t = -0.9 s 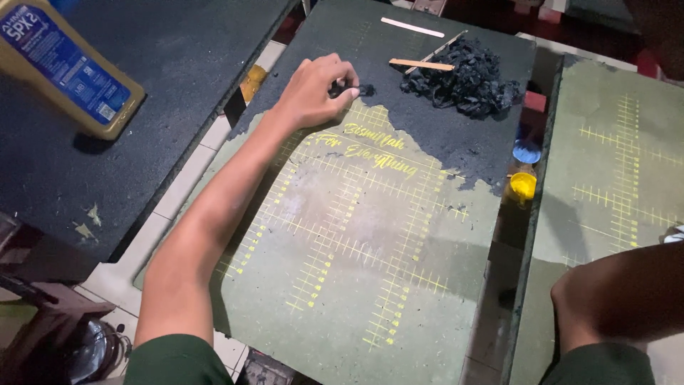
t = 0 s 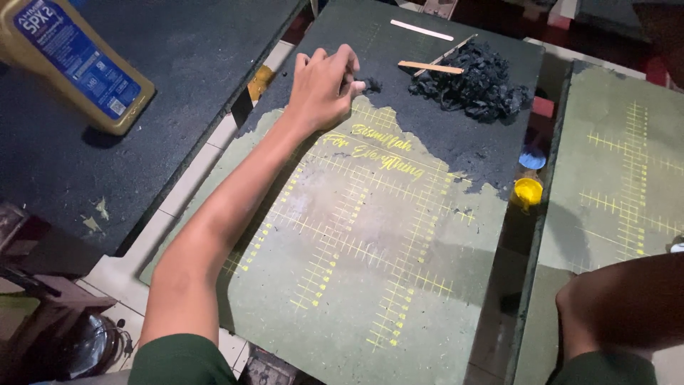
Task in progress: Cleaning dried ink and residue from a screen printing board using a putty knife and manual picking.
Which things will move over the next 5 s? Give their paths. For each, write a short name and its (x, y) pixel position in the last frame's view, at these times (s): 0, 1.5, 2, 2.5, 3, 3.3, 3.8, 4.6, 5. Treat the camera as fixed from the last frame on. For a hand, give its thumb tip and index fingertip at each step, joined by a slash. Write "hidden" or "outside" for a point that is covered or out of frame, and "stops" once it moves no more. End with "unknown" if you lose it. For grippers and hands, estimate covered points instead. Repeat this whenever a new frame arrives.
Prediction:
rusty putty knife: hidden hidden (385, 88) (325, 127) (318, 146) (313, 142) (308, 117) (320, 179) (351, 179)
small black dried ink scrap: (347, 81) (298, 46) (315, 48) (306, 51) (287, 48) (280, 52) (281, 48) (312, 63) (333, 72)
left hand: (360, 84)/(352, 74) (308, 41)/(313, 50) (300, 47)/(311, 40) (297, 44)/(294, 31) (303, 39)/(295, 34) (290, 37)/(297, 38) (299, 38)/(293, 48) (332, 57)/(330, 66) (326, 69)/(334, 62)

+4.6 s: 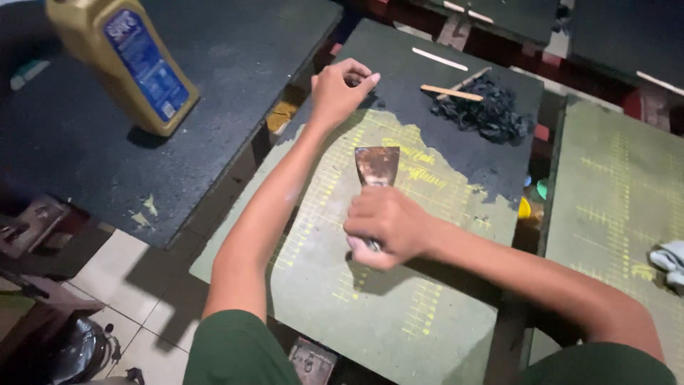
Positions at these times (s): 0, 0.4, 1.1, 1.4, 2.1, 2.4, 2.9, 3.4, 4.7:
rusty putty knife: (376, 180) (400, 180) (404, 179) stops
small black dried ink scrap: (355, 80) (367, 89) (368, 96) (367, 98) (371, 101) (372, 102) (375, 104) (376, 100) hidden
left hand: (375, 77)/(370, 84) (362, 86)/(368, 80) (381, 115)/(376, 104) (377, 114)/(373, 107) (366, 112)/(362, 110) (372, 107)/(364, 99) (365, 96)/(369, 102) (378, 116)/(372, 104) (370, 103)/(366, 99)
right hand: (353, 235)/(368, 240) (367, 247)/(388, 244) stops

